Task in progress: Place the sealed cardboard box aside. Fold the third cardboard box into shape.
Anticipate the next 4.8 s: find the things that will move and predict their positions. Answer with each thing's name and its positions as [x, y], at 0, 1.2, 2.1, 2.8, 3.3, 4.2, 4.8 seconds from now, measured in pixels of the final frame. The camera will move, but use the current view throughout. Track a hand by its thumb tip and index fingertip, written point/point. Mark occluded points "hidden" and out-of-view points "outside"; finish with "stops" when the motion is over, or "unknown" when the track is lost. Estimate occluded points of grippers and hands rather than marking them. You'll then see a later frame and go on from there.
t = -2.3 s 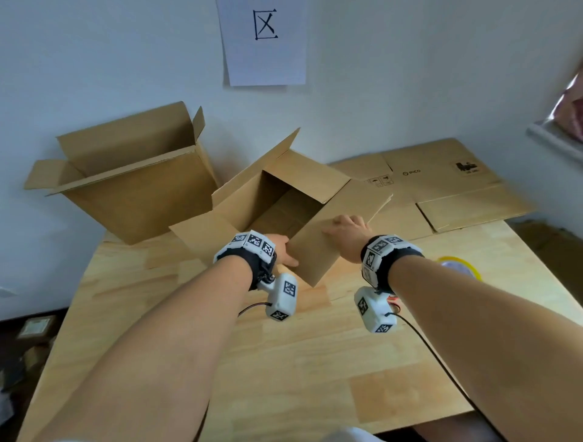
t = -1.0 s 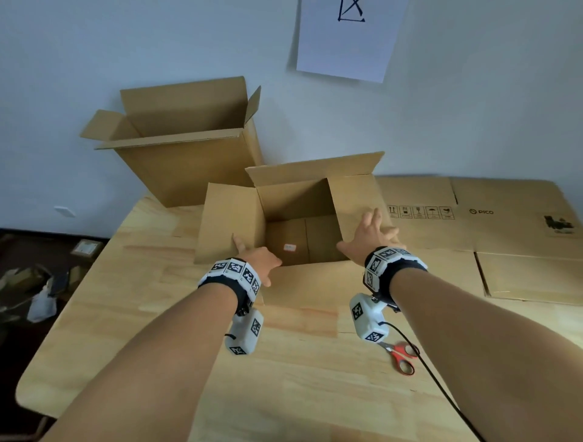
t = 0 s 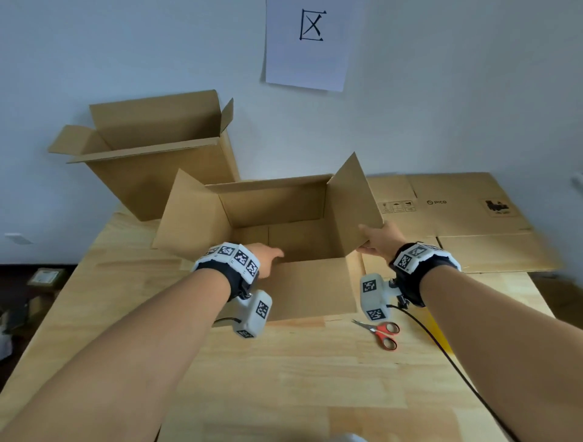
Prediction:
open cardboard box with white labels: [278, 239] [153, 231] [202, 238] stops
red-handled scissors: [380, 333] [380, 333] [380, 333] [380, 333] [382, 329] [526, 344] [524, 344]
yellow tape roll: [439, 333] [439, 333] [439, 333] [439, 333] [439, 333] [467, 328] [496, 359]
left hand: [257, 268]/[282, 253] [166, 290]/[171, 252] [228, 241]/[229, 251] [331, 298]/[333, 307] [308, 315]/[317, 319] [446, 309]/[441, 301] [478, 312]/[478, 317]
right hand: [358, 228]/[360, 229] [207, 225]/[210, 218] [346, 245]/[337, 253] [398, 317]/[395, 303] [385, 334]/[393, 341] [546, 350]/[553, 345] [569, 323]/[560, 315]

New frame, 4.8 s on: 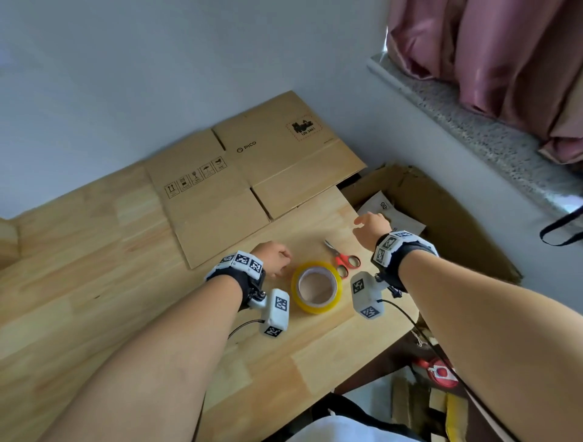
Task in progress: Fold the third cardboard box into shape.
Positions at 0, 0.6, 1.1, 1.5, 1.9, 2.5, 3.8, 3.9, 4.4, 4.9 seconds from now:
PICO cardboard box: [248, 173] [248, 173] [253, 177] [249, 171] [235, 157] [83, 137] [87, 234] [94, 238] [151, 277] [173, 247]
left hand: [286, 259]/[292, 260] [185, 243]/[186, 235] [177, 219]/[177, 221] unknown
right hand: [358, 228]/[356, 221] [282, 201]/[280, 195] unknown

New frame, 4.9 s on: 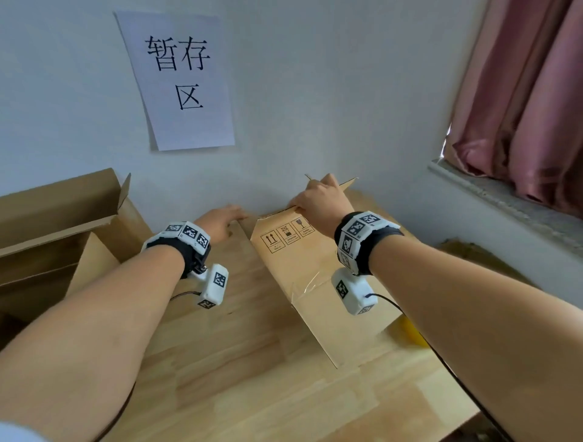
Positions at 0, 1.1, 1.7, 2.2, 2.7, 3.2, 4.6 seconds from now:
PICO cardboard box: [314, 269] [264, 207] [306, 232] [282, 246] [269, 246] [264, 247] [258, 249]
left hand: [224, 230]/[249, 215] [172, 154]/[165, 158] [241, 227]/[252, 221] [230, 242]/[256, 248] [215, 247]/[222, 259] [215, 245]/[219, 257] [175, 267]/[192, 237]
right hand: [299, 204]/[290, 209] [309, 139]/[293, 133] [392, 193]/[366, 182] [354, 203]/[326, 196] [335, 213]/[311, 179] [326, 240]/[286, 231] [318, 251]/[302, 233]

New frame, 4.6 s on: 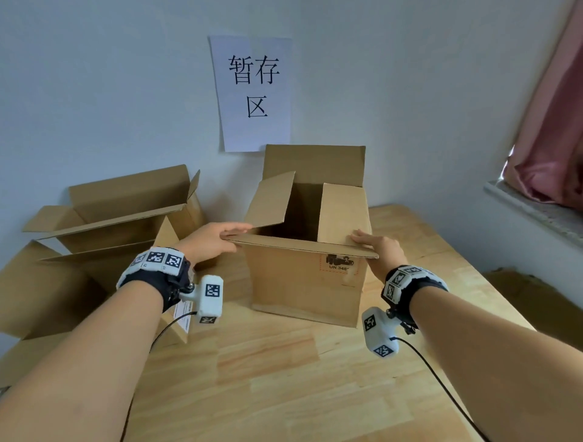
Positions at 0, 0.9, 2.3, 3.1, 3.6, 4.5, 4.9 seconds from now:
PICO cardboard box: [308, 244] [318, 242] [329, 241] [328, 236] [320, 232] stops
left hand: [237, 250]/[253, 226] [282, 244]/[268, 251] [281, 231]/[276, 216] [280, 214]/[284, 214] [286, 230]/[286, 226] [280, 209]/[282, 220] [279, 225]/[281, 218]
right hand: [364, 254]/[350, 235] [395, 248]/[382, 249] [347, 261]/[338, 243] [348, 253]/[337, 237] [344, 242]/[337, 227] [329, 226]/[318, 229] [314, 223]/[310, 220]

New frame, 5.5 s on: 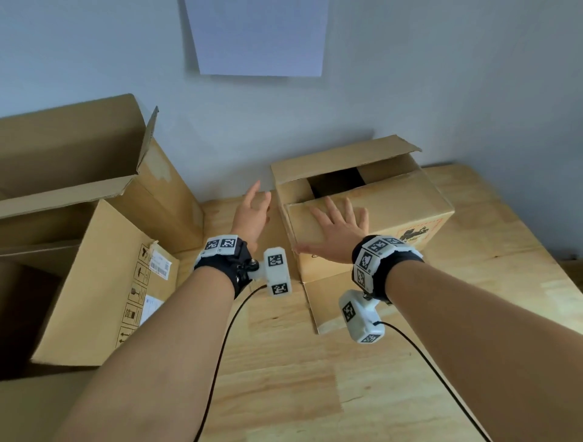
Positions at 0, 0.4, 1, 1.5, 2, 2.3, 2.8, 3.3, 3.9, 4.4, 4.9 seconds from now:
PICO cardboard box: [355, 219] [353, 216] [347, 226] [343, 277] [338, 295] [351, 290] [362, 299] [370, 294] [354, 289] [396, 298] [358, 277]
left hand: [270, 192]/[260, 178] [288, 197]/[270, 175] [283, 201]/[286, 218] [267, 242]/[275, 254] [298, 246]/[302, 232] [335, 248]/[303, 193] [371, 232]/[347, 191] [354, 269]/[376, 224] [262, 284]/[272, 295] [320, 243]/[326, 264] [280, 224]/[282, 255]
right hand: [294, 246]/[310, 206] [315, 226]/[326, 191] [384, 202]/[404, 180] [389, 254]/[401, 233] [390, 276]/[412, 262] [409, 277]/[423, 269] [362, 230]/[363, 213] [380, 210]/[404, 205] [432, 207]/[437, 200] [497, 240]/[476, 227] [438, 247]/[420, 233]

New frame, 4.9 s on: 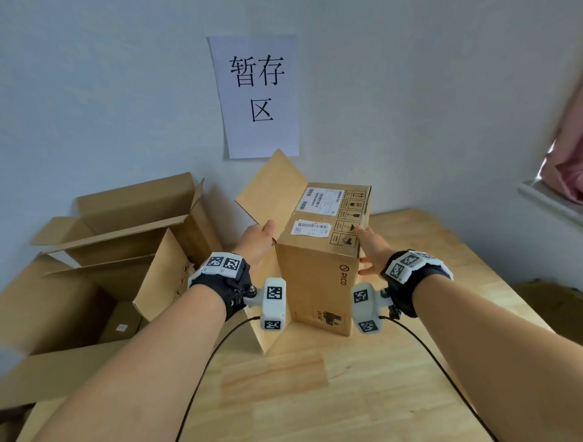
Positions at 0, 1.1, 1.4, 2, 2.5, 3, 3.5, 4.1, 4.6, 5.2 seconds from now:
PICO cardboard box: [317, 251] [329, 253] [327, 266] [326, 261] [328, 265] [340, 280] [345, 289] [352, 290] [357, 289] [357, 290]
left hand: [271, 219]/[273, 240] [335, 255]/[324, 276] [336, 286]/[324, 302] [329, 302]/[329, 286] [285, 285]/[306, 277] [334, 305]/[340, 298] [365, 328]/[374, 314] [317, 349]/[324, 305] [331, 350]/[334, 306] [339, 348]/[348, 307]
right hand: [356, 229]/[353, 228] [369, 278]/[371, 273] [373, 240]/[365, 262] [363, 267]/[361, 283] [381, 271]/[378, 283] [400, 285]/[400, 294] [421, 295]/[416, 295] [430, 288]/[427, 288] [447, 294]/[446, 295] [413, 292]/[430, 292]

